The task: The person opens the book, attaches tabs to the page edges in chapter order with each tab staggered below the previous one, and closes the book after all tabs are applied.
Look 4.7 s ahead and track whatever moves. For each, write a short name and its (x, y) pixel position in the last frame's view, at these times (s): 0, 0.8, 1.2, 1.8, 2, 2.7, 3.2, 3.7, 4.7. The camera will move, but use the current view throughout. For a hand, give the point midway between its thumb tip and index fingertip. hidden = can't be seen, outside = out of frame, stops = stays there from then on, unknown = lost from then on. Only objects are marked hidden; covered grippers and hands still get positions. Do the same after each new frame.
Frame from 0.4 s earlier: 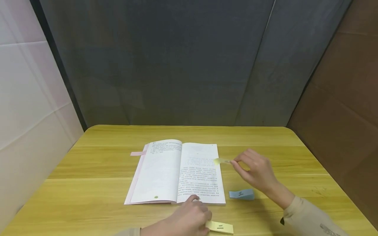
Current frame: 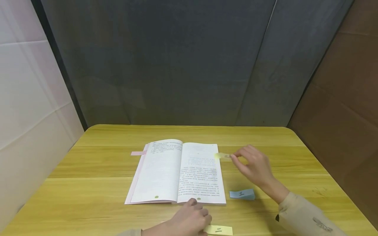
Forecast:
single yellow sticky tab: (223, 156) (225, 153) (222, 158) (222, 161) (223, 162) stops
left hand: (198, 229) (204, 183) (204, 169) (208, 170) (209, 171) (208, 170) (211, 168) (207, 171) (200, 182)

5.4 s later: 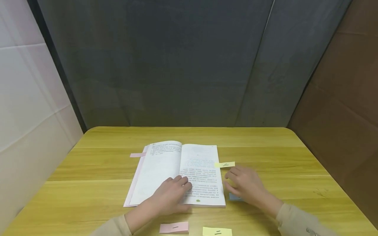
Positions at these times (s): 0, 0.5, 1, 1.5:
right hand: (217, 180) (213, 199) (213, 201) unknown

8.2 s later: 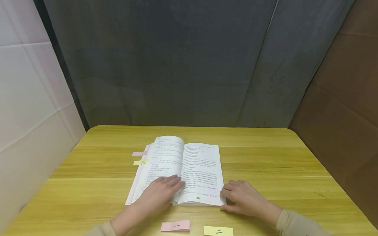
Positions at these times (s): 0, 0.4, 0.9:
left hand: (171, 187) (181, 192) unknown

